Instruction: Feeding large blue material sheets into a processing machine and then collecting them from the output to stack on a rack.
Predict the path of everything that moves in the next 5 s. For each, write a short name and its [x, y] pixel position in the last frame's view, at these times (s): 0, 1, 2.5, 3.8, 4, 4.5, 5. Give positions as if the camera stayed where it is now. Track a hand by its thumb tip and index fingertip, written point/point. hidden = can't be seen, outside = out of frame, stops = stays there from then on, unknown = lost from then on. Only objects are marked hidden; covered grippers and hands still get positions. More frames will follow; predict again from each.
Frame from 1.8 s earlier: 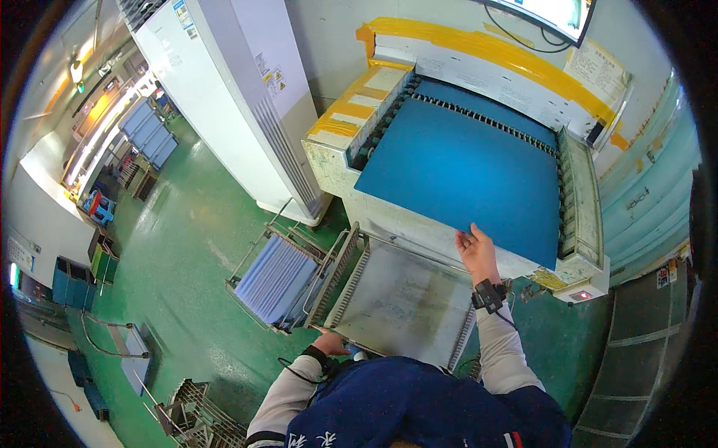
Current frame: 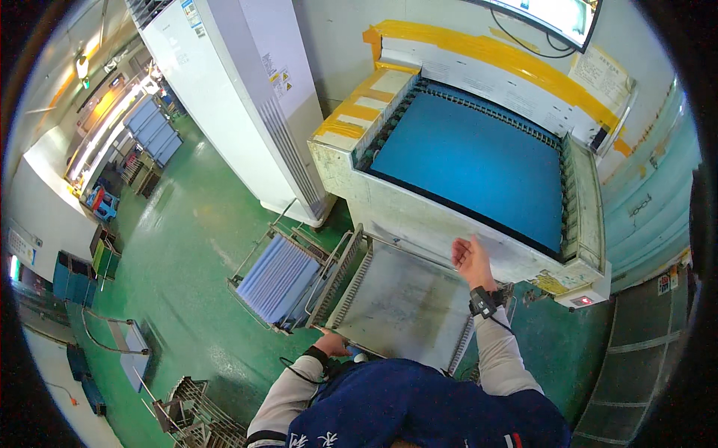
left hand: [352, 356]/[347, 343] [349, 351]/[339, 352] [362, 343]/[361, 352] [367, 344]/[366, 355] [362, 343]/[360, 349] [341, 301]/[335, 290] [339, 294]/[330, 289]
right hand: [474, 236]/[459, 242] [446, 297]/[439, 305] [412, 229]/[417, 241] [424, 234]/[423, 235] [420, 239]/[415, 240] [433, 251]/[438, 254] [425, 262]/[431, 264]

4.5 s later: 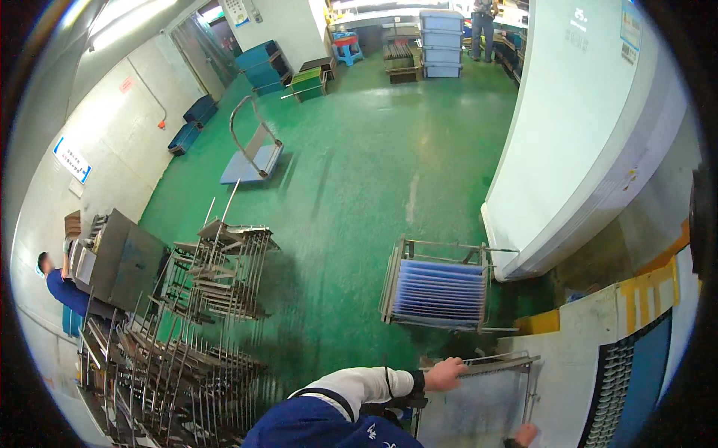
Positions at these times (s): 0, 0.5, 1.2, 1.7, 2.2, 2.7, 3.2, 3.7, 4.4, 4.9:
empty slotted metal rack: [473, 411] [472, 416] [470, 432] [470, 435] [457, 405] [409, 344] [354, 309] [319, 285] [261, 246] [223, 224]
left hand: [457, 382]/[465, 370] [462, 374]/[462, 360] [460, 395]/[452, 389] [457, 408]/[448, 405] [417, 370]/[412, 368] [327, 308]/[323, 315] [267, 298]/[266, 312] [235, 290]/[233, 304] [196, 275]/[201, 285] [176, 268]/[181, 274]
right hand: [526, 414]/[524, 420] [515, 416]/[515, 422] [501, 421]/[505, 424] [494, 423]/[501, 424] [477, 427]/[486, 428] [466, 419]/[477, 417] [433, 369]/[446, 374] [404, 312]/[420, 317] [343, 234]/[355, 235] [286, 189]/[296, 186]

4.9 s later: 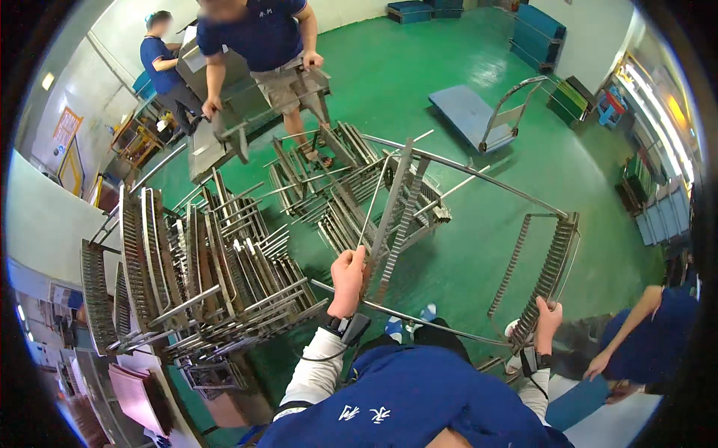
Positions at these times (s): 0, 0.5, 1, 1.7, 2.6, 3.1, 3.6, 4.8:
empty slotted metal rack: [462, 249] [438, 180] [391, 127] [332, 117] [317, 138] [326, 139] [326, 139] hidden
left hand: [363, 248]/[363, 265] [344, 202]/[349, 218] [304, 160]/[311, 170] [274, 147]/[280, 154] [278, 166]/[279, 170] [270, 166]/[268, 165] [300, 149]/[299, 155] [505, 207]/[502, 208]
right hand: [542, 298]/[548, 307] [531, 199]/[536, 203] [480, 125]/[483, 126] [394, 103]/[398, 102] [358, 126]/[365, 128] [409, 147]/[408, 151] [442, 203]/[440, 210] [419, 344]/[416, 346]

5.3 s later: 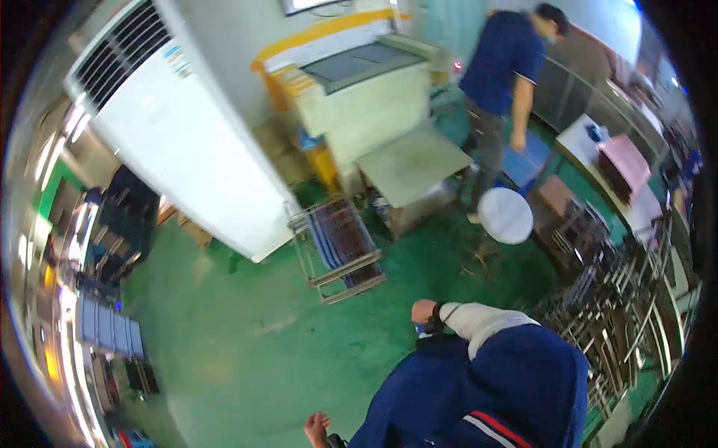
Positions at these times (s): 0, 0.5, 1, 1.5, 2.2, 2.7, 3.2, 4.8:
left hand: [319, 412]/[321, 412] [328, 339]/[330, 342] [349, 278]/[350, 283] [362, 240]/[363, 243] [377, 216]/[378, 220] [402, 199]/[402, 202] [405, 204]/[403, 205] [398, 192]/[399, 194]
right hand: [423, 322]/[422, 320] [464, 298]/[467, 298] [479, 308]/[480, 305] [474, 273]/[474, 273] [484, 249]/[486, 249] [493, 241]/[495, 241] [498, 233]/[499, 236] [483, 212]/[486, 218]

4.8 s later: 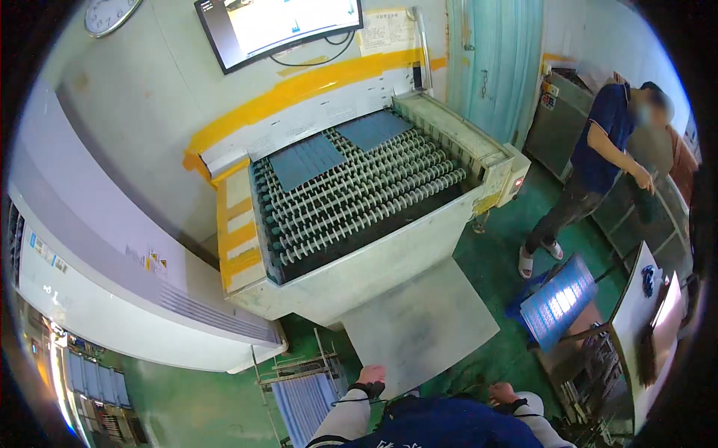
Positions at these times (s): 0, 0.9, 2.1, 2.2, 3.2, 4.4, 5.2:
stack of blue and copper patterned boards: [558, 302] [558, 302] [558, 302] [558, 302] [555, 293] [549, 309] [530, 299]
left hand: [385, 368]/[386, 372] [389, 361]/[392, 358] [462, 306]/[457, 309] [465, 304]/[461, 308] [523, 310]/[513, 299] [516, 342]/[515, 347] [502, 297]/[500, 300]
right hand: [486, 393]/[489, 394] [495, 379]/[496, 378] [516, 377]/[517, 376] [521, 375]/[521, 375] [565, 290]/[567, 289] [586, 276]/[588, 282] [576, 281]/[579, 291]

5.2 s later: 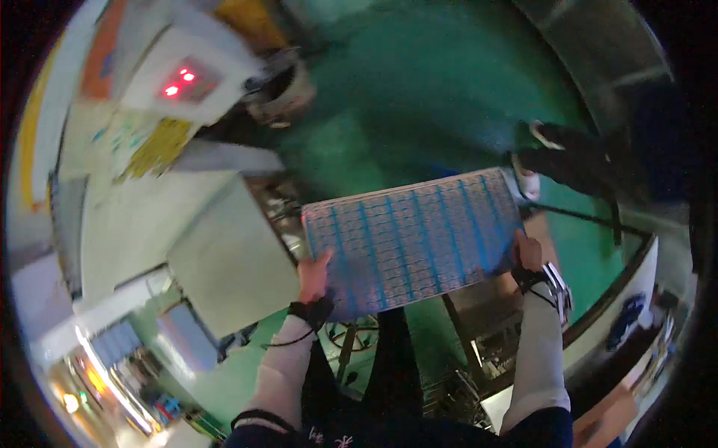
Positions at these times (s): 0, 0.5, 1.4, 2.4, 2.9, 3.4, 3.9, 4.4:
stack of blue and copper patterned boards: [413, 243] [311, 260] [232, 291] [153, 248] stops
left hand: [327, 250]/[327, 252] [234, 281]/[237, 280] [213, 312]/[215, 318] [142, 280]/[154, 274] [131, 269]/[143, 264] stops
right hand: [520, 236]/[520, 253] [451, 229]/[461, 234] [303, 244]/[321, 246] [216, 164]/[228, 171] [239, 186]/[237, 169] [226, 171]/[231, 157] [234, 176]/[240, 160] [231, 172]/[239, 162]

